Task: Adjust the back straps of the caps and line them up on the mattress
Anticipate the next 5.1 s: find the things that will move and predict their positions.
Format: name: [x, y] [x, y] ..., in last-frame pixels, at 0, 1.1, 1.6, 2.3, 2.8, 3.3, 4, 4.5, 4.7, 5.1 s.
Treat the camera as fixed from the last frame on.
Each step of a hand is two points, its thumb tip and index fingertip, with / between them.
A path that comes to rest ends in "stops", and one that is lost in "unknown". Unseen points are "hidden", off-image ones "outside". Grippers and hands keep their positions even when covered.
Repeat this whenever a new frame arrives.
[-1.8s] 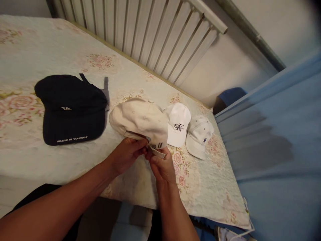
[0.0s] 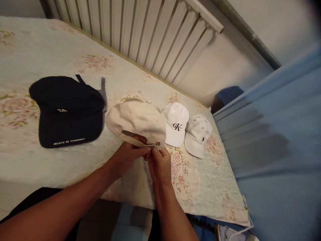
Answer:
beige baseball cap: [137, 120] [145, 148] [139, 186] outside hidden hidden hidden hidden hidden hidden
left hand: [151, 149]/[145, 145] [118, 161]/[123, 157] [104, 182]/[114, 172] outside unknown
right hand: [153, 147]/[151, 150] [178, 175]/[180, 171] [192, 234]/[190, 212] unknown

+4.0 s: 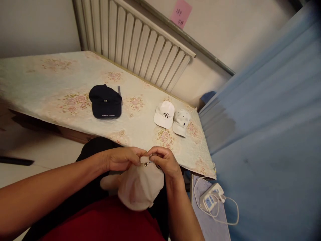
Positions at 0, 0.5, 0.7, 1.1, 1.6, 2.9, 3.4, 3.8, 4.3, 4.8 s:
beige baseball cap: [139, 185] [139, 180] [138, 181] [138, 180] [137, 179] [137, 174] [138, 175] [137, 174] [135, 174] [132, 171]
left hand: [139, 168]/[150, 163] [146, 161]/[147, 158] [145, 162]/[144, 158] [145, 162]/[144, 159] [144, 160]/[145, 157] [145, 157]/[139, 155] [144, 158]/[140, 155] [144, 158]/[140, 155] [142, 156]/[139, 153] [142, 153]/[139, 150]
right hand: [149, 159]/[147, 156] [148, 159]/[146, 159] [146, 162]/[143, 161] [144, 164]/[147, 165] [143, 163]/[140, 162] [148, 160]/[145, 156] [149, 158]/[143, 160] [149, 157]/[144, 160] [148, 158]/[142, 161] [141, 164]/[137, 154]

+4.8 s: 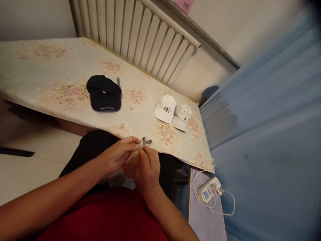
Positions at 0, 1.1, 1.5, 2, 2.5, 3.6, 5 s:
beige baseball cap: [131, 165] [140, 168] [142, 166] [140, 168] [140, 171] [139, 171] [137, 174]
left hand: [142, 146]/[139, 144] [151, 157]/[149, 152] [150, 152]/[145, 154] [150, 153]/[144, 156] [152, 154]/[144, 157] [149, 155]/[141, 160] [147, 158]/[141, 162]
right hand: [141, 158]/[137, 148] [151, 154]/[150, 145] [150, 152]/[150, 146] [149, 153]/[147, 148] [149, 155]/[146, 150] [148, 156]/[146, 152] [146, 158]/[143, 154]

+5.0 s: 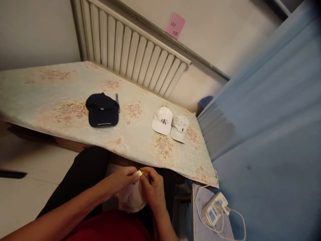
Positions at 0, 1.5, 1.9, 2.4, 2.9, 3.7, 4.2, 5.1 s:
right hand: [142, 177]/[139, 172] [143, 174]/[140, 170] [146, 175]/[141, 170] [147, 172]/[145, 170] [143, 173]/[141, 173] [140, 175]/[141, 183] [139, 176]/[141, 184] [136, 178]/[137, 184]

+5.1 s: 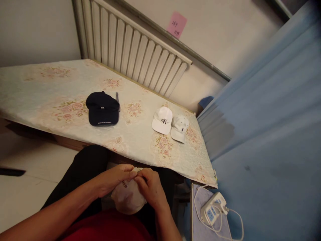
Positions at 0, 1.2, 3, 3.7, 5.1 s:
beige baseball cap: [129, 195] [130, 194] [149, 148] [145, 147] [152, 146]
left hand: [140, 172]/[139, 178] [139, 177]/[137, 180] [146, 152]/[144, 144] [148, 149]/[145, 146] [145, 151]/[144, 144]
right hand: [136, 177]/[137, 183] [141, 177]/[141, 183] [152, 159]/[143, 146] [150, 152]/[142, 149] [171, 148]/[169, 141]

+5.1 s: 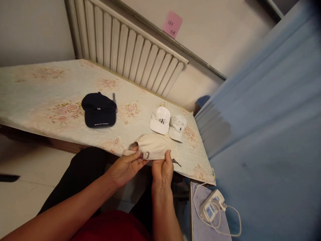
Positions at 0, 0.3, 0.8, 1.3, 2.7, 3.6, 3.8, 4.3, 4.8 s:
beige baseball cap: [150, 147] [151, 146] [148, 142] [153, 136] [161, 131] [161, 139] stops
left hand: [143, 151]/[142, 145] [148, 149]/[148, 145] [151, 141]/[148, 139] [150, 139]/[148, 137] [151, 131]/[156, 129] [142, 131]/[150, 130] [142, 132]/[149, 131] [143, 134]/[149, 133] [143, 135]/[150, 133]
right hand: [169, 148]/[167, 141] [165, 147]/[166, 140] [154, 138]/[154, 133] [166, 135]/[166, 131] [168, 133]/[170, 129] [181, 146]/[178, 139] [181, 146]/[178, 139] [178, 147]/[177, 140] [178, 147]/[176, 140]

